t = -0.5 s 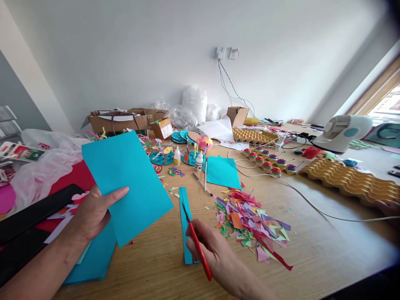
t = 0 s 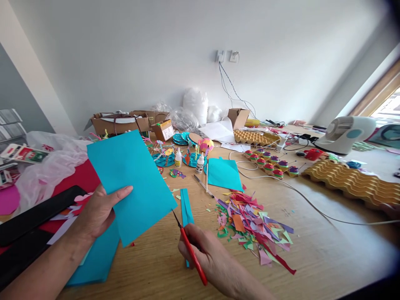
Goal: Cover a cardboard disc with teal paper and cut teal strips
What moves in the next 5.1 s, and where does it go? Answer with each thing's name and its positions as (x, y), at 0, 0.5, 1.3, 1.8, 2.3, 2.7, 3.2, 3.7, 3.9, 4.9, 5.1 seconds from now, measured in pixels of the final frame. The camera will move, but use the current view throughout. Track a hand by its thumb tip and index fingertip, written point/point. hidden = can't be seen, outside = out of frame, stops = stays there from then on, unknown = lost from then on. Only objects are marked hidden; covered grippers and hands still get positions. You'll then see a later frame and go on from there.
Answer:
large teal paper sheet: (130, 185) (134, 187) (137, 191) (139, 196) (139, 198) (140, 199) (142, 200) (140, 201) (137, 197) (140, 203) (138, 201)
red-handled scissors: (189, 247) (187, 244) (187, 240) (190, 243) (191, 245) (191, 247) (190, 245) (192, 250) (208, 265) (193, 242) (192, 240)
left hand: (133, 186)/(125, 168) (137, 186)/(130, 169) (140, 189)/(134, 172) (142, 194)/(139, 176) (142, 195)/(139, 176) (142, 195)/(135, 174) (143, 195)/(134, 174) (142, 196)/(136, 177) (140, 194)/(133, 175) (143, 198)/(137, 181) (140, 198)/(139, 180)
right hand: (180, 242)/(186, 254) (179, 238)/(184, 249) (179, 234)/(184, 252) (177, 231)/(179, 253) (178, 234)/(179, 258) (178, 235)/(179, 258) (178, 234)/(180, 256) (180, 239)/(183, 262) (194, 252)/(203, 280) (182, 230)/(182, 257) (182, 228)/(181, 258)

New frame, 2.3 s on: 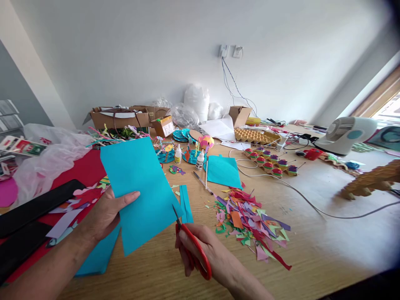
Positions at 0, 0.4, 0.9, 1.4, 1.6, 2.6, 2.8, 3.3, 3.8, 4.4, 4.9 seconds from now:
red-handled scissors: (190, 240) (190, 242) (189, 240) (191, 245) (207, 260) (192, 237) (192, 236) (189, 230) (186, 229) (183, 229) (210, 249)
left hand: (141, 190)/(138, 171) (141, 189)/(135, 169) (142, 190)/(134, 169) (141, 191)/(135, 172) (140, 189)/(132, 170) (142, 193)/(137, 176) (140, 192)/(138, 175) (146, 204)/(144, 181) (143, 205)/(150, 190) (143, 202)/(151, 187) (141, 200)/(139, 177)
right hand: (178, 229)/(177, 252) (177, 230)/(177, 253) (177, 229)/(178, 251) (179, 234)/(181, 256) (193, 247)/(201, 274) (182, 225)/(181, 251) (181, 224)/(180, 252) (181, 217)/(177, 244) (175, 218)/(173, 242) (171, 219)/(174, 240) (197, 236)/(201, 265)

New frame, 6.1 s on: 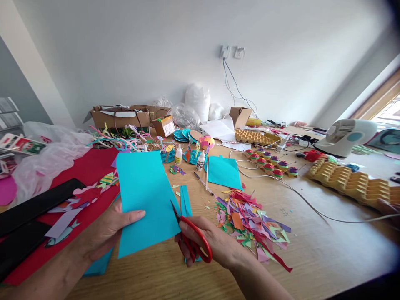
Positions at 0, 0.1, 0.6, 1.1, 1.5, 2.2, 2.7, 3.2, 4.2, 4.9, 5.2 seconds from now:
large teal paper sheet: (146, 202) (145, 202) (146, 203) (146, 203) (148, 207) (150, 208) (149, 212) (149, 213) (149, 214) (154, 223) (155, 227)
left hand: (147, 209)/(149, 187) (146, 209)/(150, 187) (147, 210)/(149, 188) (148, 208)/(149, 186) (150, 213)/(151, 191) (154, 213)/(154, 190) (150, 202)/(150, 184) (151, 210)/(150, 189) (153, 210)/(154, 197) (157, 218)/(152, 200) (150, 210)/(146, 192)
right hand: (180, 218)/(180, 246) (180, 220)/(180, 247) (174, 218)/(178, 244) (174, 221)/(175, 240) (176, 216)/(177, 242) (178, 212)/(176, 239) (175, 215)/(175, 240) (176, 216)/(173, 236) stops

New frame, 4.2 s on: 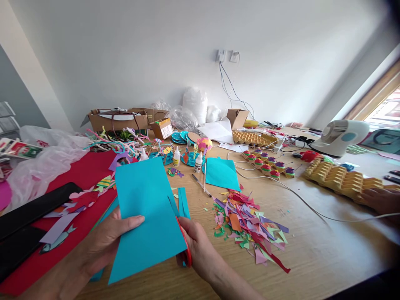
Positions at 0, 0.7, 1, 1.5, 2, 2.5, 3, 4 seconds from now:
large teal paper sheet: (146, 217) (151, 226) (152, 230) (154, 234) (155, 233) (156, 236) (158, 240) (160, 244)
left hand: (150, 213)/(151, 200) (154, 221)/(150, 203) (147, 213)/(144, 195) (152, 213)/(150, 194) (153, 217)/(149, 197) (158, 220)/(155, 198) (162, 226)/(156, 203) (165, 230)/(150, 205)
right hand: (172, 218)/(170, 240) (174, 218)/(171, 240) (174, 218)/(172, 238) (176, 218)/(162, 230) (177, 218)/(165, 235) (177, 217)/(167, 235) (178, 218)/(174, 237) (180, 218)/(174, 236)

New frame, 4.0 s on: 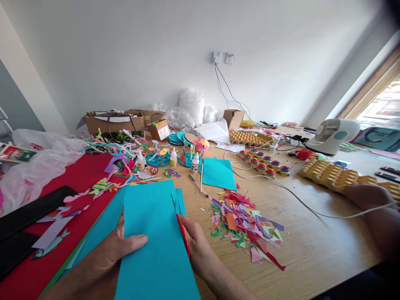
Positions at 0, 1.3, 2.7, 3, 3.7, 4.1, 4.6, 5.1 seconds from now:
large teal paper sheet: (155, 245) (157, 247) hidden (108, 229) (115, 222) (117, 224) stops
red-handled scissors: (181, 226) (185, 225) (186, 225) (165, 278) (155, 289) stops
teal paper strip: hidden hidden (172, 219) (172, 219) (170, 217) (167, 213) (176, 208) (180, 218)
left hand: (159, 231)/(146, 206) (158, 240)/(159, 216) unknown
right hand: (174, 218)/(169, 236) (178, 215)/(169, 231) (178, 217)/(176, 235) (169, 288)/(176, 288) (172, 221)/(177, 216) (172, 219)/(173, 217) (185, 208)/(183, 210) (183, 222)/(182, 223)

